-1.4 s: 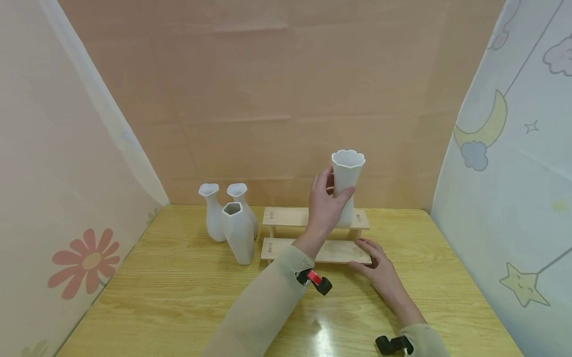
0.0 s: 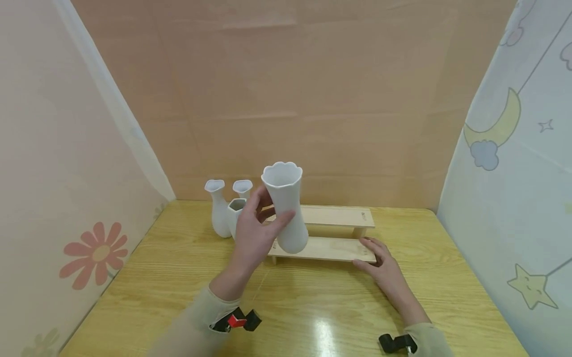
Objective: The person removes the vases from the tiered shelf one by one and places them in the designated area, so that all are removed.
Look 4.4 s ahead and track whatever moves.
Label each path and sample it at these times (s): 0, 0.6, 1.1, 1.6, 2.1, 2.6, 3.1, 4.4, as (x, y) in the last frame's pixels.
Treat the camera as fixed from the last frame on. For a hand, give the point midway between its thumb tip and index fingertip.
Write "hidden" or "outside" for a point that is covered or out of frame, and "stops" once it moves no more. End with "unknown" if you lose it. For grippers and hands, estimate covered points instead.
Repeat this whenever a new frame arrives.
white vase with wide scalloped rim: (288, 208) (250, 215) (224, 220) (206, 223) (205, 223) (209, 224) (212, 226) (214, 229)
left hand: (289, 197) (251, 205) (221, 210) (203, 213) (201, 215) (205, 218) (210, 220) (211, 224)

